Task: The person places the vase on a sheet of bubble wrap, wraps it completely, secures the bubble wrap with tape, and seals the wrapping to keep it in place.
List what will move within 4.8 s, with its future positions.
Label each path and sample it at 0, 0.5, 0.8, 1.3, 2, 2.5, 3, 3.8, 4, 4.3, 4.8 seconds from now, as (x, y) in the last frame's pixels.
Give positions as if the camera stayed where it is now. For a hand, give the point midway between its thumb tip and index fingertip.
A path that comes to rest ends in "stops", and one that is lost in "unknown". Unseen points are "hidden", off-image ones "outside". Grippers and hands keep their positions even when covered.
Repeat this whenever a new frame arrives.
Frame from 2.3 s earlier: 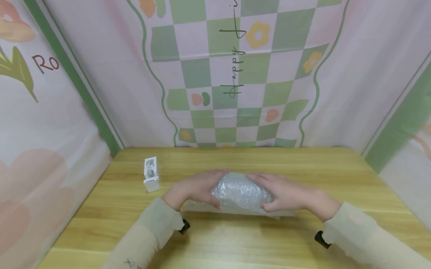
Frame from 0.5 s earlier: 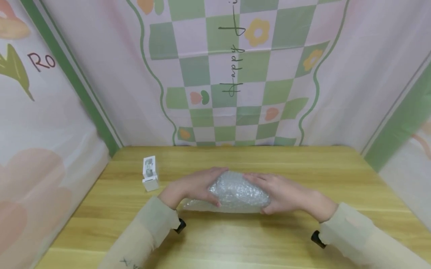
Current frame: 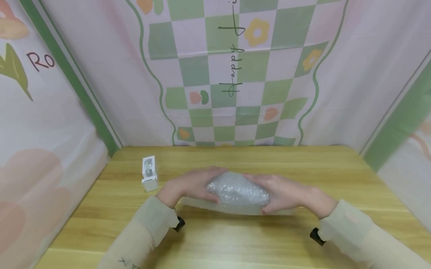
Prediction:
left hand: (234, 185) (232, 188) (231, 189) (231, 185) (229, 180) (230, 178) stops
right hand: (260, 194) (261, 194) (259, 195) (257, 197) (255, 197) (255, 199) (252, 194) (254, 178) (252, 183) (252, 187) (251, 188)

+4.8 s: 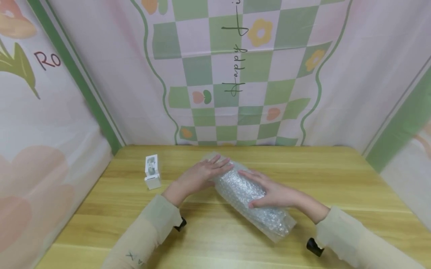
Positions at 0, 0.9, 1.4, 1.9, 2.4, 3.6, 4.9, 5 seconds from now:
left hand: (232, 175) (219, 173) (204, 176) (186, 173) (166, 171) (161, 178) (156, 175) (156, 176)

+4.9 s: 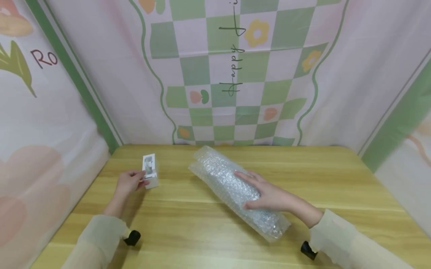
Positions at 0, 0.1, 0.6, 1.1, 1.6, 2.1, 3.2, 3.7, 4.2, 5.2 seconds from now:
piece of clear tape: hidden hidden (148, 177) (146, 178) (142, 183) (145, 186) (143, 190) (152, 191) (168, 191) (201, 179)
left hand: (153, 174) (153, 175) (156, 176) (153, 178) (154, 177) (158, 182) (156, 185) (167, 184) (185, 187) (211, 179)

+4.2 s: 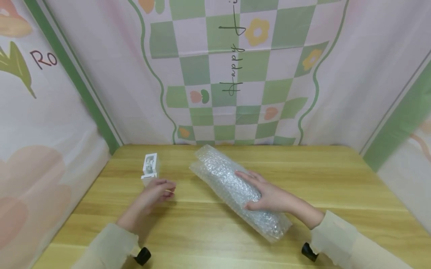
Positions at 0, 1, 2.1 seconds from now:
piece of clear tape: (169, 191) (202, 179) (217, 180)
left hand: (186, 187) (212, 179) (228, 178)

